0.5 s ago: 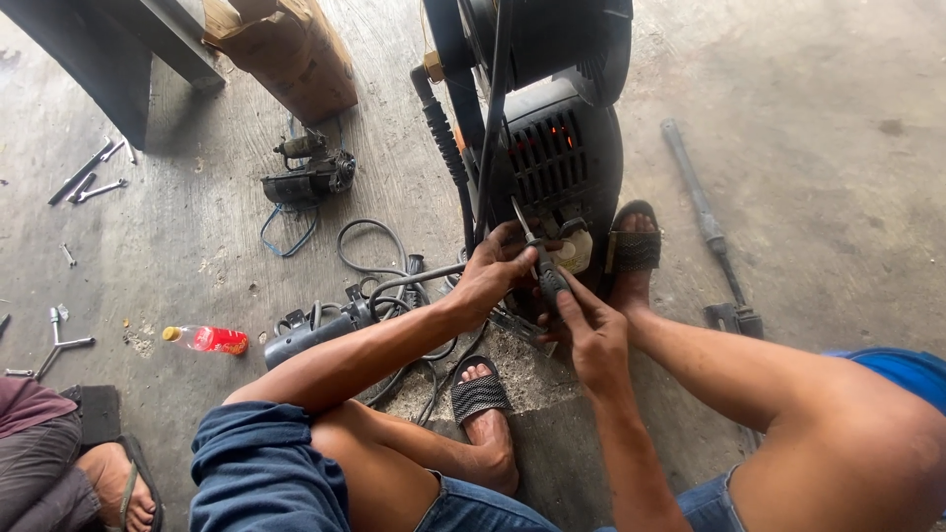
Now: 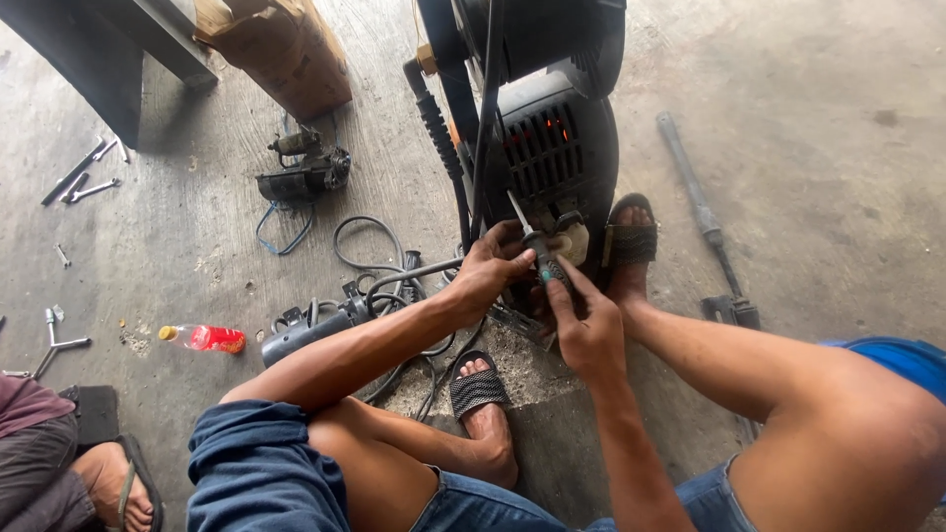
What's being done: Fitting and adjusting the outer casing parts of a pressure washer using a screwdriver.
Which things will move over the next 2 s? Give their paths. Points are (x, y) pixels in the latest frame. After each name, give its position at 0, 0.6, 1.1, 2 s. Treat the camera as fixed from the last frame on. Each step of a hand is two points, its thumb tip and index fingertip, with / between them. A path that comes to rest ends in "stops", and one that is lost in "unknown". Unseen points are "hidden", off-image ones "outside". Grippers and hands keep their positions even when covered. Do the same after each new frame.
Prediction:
left hand: (536, 252)/(530, 229) (531, 233)/(526, 227) (526, 236)/(525, 221) (514, 209)/(518, 222)
right hand: (551, 285)/(559, 259) (538, 288)/(554, 253) (542, 288)/(551, 259) (520, 287)/(545, 246)

